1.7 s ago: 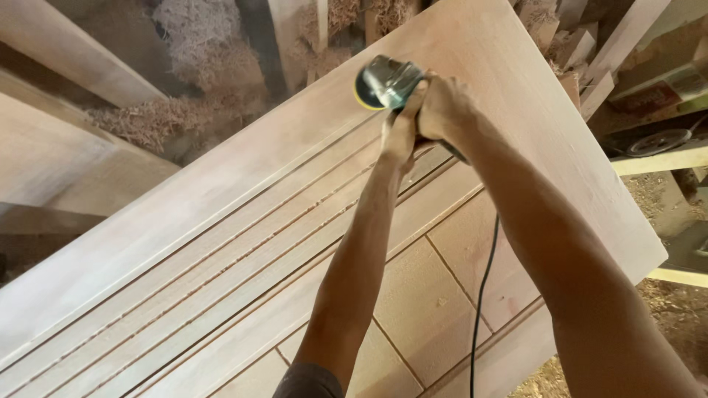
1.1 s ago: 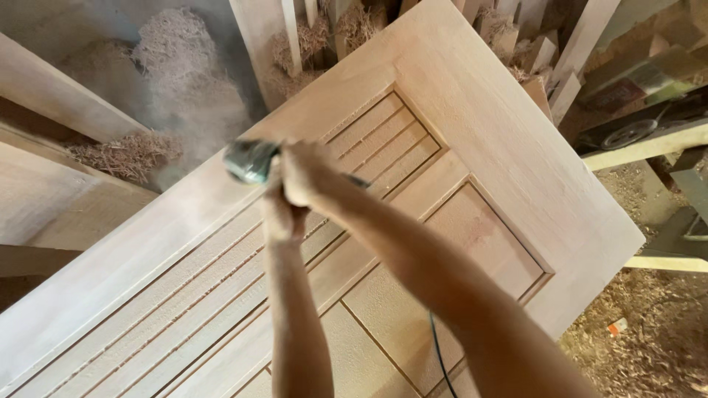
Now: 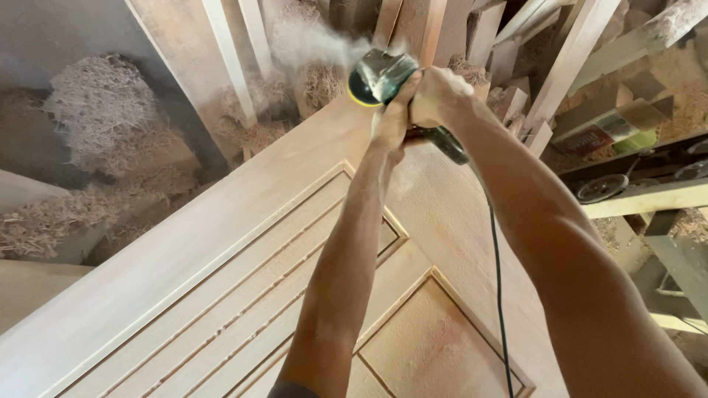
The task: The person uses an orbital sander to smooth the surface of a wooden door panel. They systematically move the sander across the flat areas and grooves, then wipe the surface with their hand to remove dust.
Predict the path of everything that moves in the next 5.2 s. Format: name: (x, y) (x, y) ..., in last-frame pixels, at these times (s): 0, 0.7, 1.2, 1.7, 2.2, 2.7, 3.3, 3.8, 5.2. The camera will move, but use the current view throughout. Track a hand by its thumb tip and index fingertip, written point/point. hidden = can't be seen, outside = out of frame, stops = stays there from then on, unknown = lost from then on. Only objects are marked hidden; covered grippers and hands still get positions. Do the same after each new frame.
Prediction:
green corded sander with yellow-edged disc: (395, 86) (390, 90) (222, 218) (352, 118) (423, 83) (303, 218) outside outside outside
left hand: (417, 78)/(420, 91) (411, 84)/(412, 101) (236, 213)/(257, 198) (371, 113)/(382, 123) (444, 79)/(441, 100) (321, 220)/(335, 211) outside outside outside
right hand: (421, 110)/(427, 106) (414, 116)/(423, 107) (247, 216)/(263, 208) (371, 133)/(380, 129) (437, 111)/(445, 103) (327, 229)/(332, 214) outside outside outside

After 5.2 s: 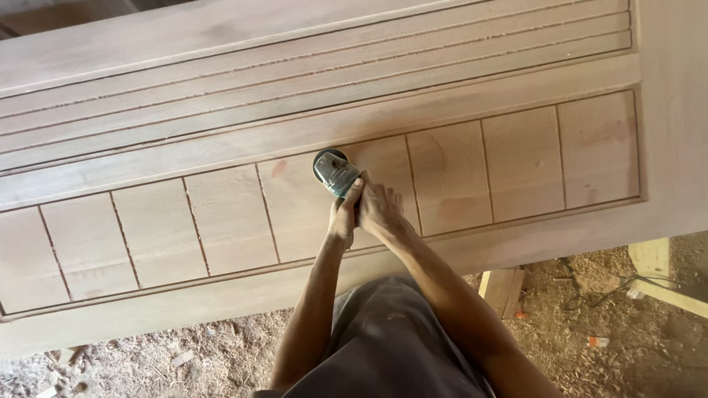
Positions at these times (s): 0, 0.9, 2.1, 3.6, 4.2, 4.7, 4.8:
green corded sander with yellow-edged disc: (341, 178) (534, 179) (572, 218) (602, 270) (684, 240) (556, 257) (515, 267)
left hand: (358, 181)/(366, 180) (563, 190)/(542, 192) (610, 232)/(580, 228) (642, 293)/(618, 282) outside/(693, 260) (581, 270)/(565, 262) (544, 276)/(534, 263)
right hand: (357, 191)/(363, 184) (543, 204)/(556, 192) (591, 240)/(594, 228) (601, 302)/(607, 295) (674, 274)/(697, 260) (591, 267)/(581, 277) (541, 274)/(539, 268)

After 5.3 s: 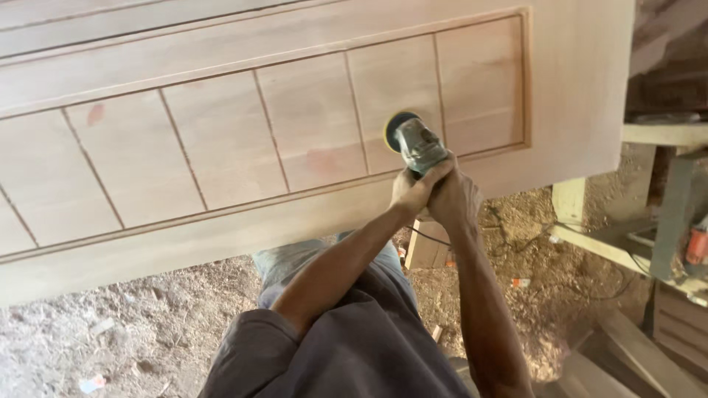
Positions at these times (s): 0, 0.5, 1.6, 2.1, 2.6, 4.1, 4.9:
green corded sander with yellow-edged disc: (419, 147) (234, 175) (232, 145) outside (195, 98) (154, 40) (119, 65)
left hand: (440, 167)/(428, 167) (260, 184)/(273, 179) (247, 161)/(262, 156) (18, 164)/(59, 159) (194, 119)/(221, 123) (161, 56)/(190, 60) (116, 82)/(148, 84)
right hand: (427, 178)/(437, 164) (264, 195)/(271, 177) (250, 179)/(262, 154) (43, 164)/(59, 157) (202, 144)/(227, 127) (174, 92)/(200, 70) (132, 107)/(164, 96)

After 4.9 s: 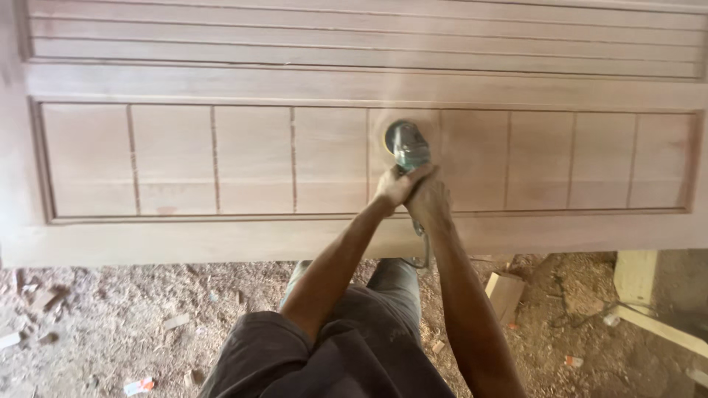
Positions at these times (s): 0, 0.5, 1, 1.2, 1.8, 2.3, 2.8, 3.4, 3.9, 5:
green corded sander with yellow-edged disc: (409, 149) (269, 163) (401, 179) (332, 188) (179, 206) (239, 193) (343, 190) (132, 188) (173, 176) (236, 138)
left hand: (429, 167)/(420, 165) (292, 172)/(302, 172) (418, 198)/(401, 192) (347, 209)/(342, 203) (185, 225)/(200, 215) (249, 219)/(254, 213) (346, 228)/(341, 203) (145, 196)/(161, 193) (192, 189)/(202, 184) (252, 162)/(246, 152)
right hand: (403, 180)/(424, 174) (297, 176)/(301, 177) (389, 207)/(402, 201) (329, 214)/(344, 216) (194, 231)/(213, 220) (244, 227)/(257, 225) (314, 220)/(330, 213) (166, 229)/(178, 201) (189, 218)/(204, 196) (219, 175)/(241, 163)

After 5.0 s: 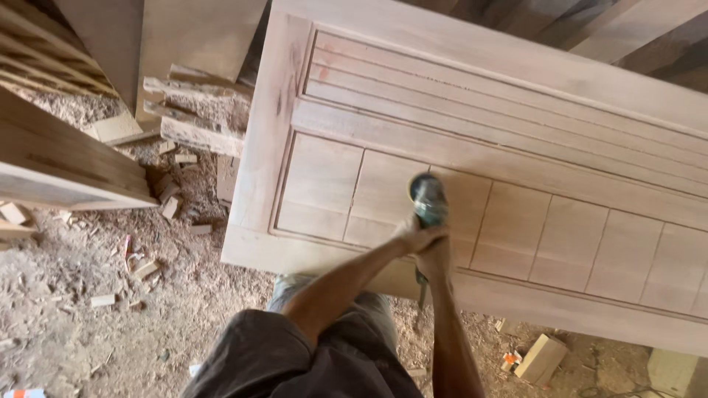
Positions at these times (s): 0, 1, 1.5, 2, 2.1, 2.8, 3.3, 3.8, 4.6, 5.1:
green corded sander with yellow-edged disc: (429, 203) (354, 97) (370, 86) (385, 79) (413, 86) (571, 144) (697, 206) (593, 172) (430, 174) (496, 264)
left hand: (446, 228)/(422, 212) (376, 106)/(372, 113) (391, 100)/(384, 109) (407, 92)/(398, 103) (435, 99)/(423, 108) (602, 165)/(574, 163) outside/(691, 227) (608, 197)/(585, 191) (413, 271)/(429, 272) (457, 355)/(470, 361)
right hand: (412, 231)/(430, 225) (356, 123)/(372, 116) (368, 112)/(383, 112) (382, 107)/(401, 103) (407, 112)/(426, 109) (565, 176)/(575, 177) (674, 234)/(682, 238) (588, 208)/(597, 204) (415, 216)/(421, 191) (461, 295)/(467, 274)

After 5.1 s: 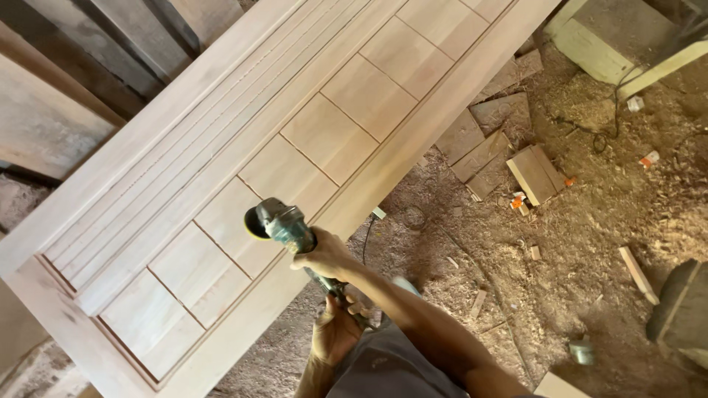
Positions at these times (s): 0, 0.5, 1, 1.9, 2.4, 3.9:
green corded sander with yellow-edged disc: (292, 232) (508, 185) (635, 130) outside outside outside
white power strip: (378, 212) (378, 212) (378, 212) (378, 212) (635, 101) outside
left hand: (330, 298)/(344, 289) (518, 255)/(529, 255) (600, 166)/(607, 168) outside (601, 146)/(583, 150) (654, 212)/(657, 222)
right hand: (295, 270)/(300, 248) (491, 219)/(491, 205) (617, 157)/(620, 148) outside outside outside

